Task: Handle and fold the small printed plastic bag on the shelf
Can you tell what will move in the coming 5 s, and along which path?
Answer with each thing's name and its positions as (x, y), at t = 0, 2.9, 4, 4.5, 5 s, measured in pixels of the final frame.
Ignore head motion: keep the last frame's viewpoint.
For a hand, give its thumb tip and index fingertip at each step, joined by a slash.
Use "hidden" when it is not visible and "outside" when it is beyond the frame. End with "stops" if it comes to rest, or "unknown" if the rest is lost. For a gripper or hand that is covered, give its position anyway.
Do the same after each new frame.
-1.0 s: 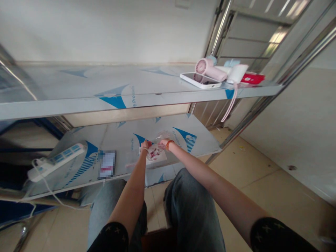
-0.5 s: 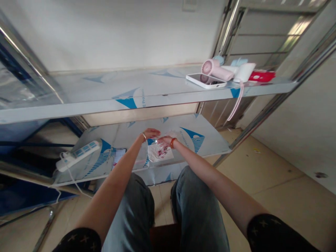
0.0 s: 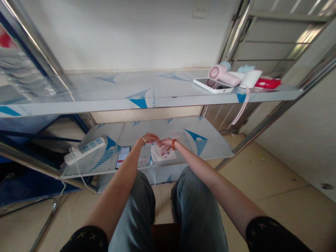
left hand: (158, 140)/(159, 140) (154, 132)/(154, 132) (155, 137)/(157, 137) (156, 137)/(157, 137) (154, 135)/(156, 135)

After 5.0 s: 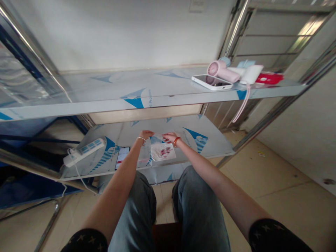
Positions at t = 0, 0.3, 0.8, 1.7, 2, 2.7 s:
left hand: (153, 134)/(155, 134) (155, 135)/(155, 135) (156, 136)/(157, 136) (158, 136)/(158, 136) (160, 136)/(159, 136) (161, 138)/(162, 139)

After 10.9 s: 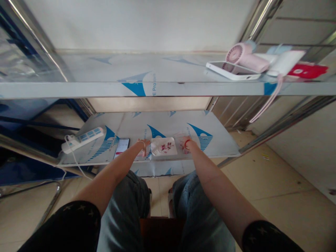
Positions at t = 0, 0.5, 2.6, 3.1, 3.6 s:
left hand: (144, 158)/(151, 145) (162, 139)/(160, 139) (170, 135)/(172, 134) (171, 133)/(172, 134) (169, 131)/(171, 131)

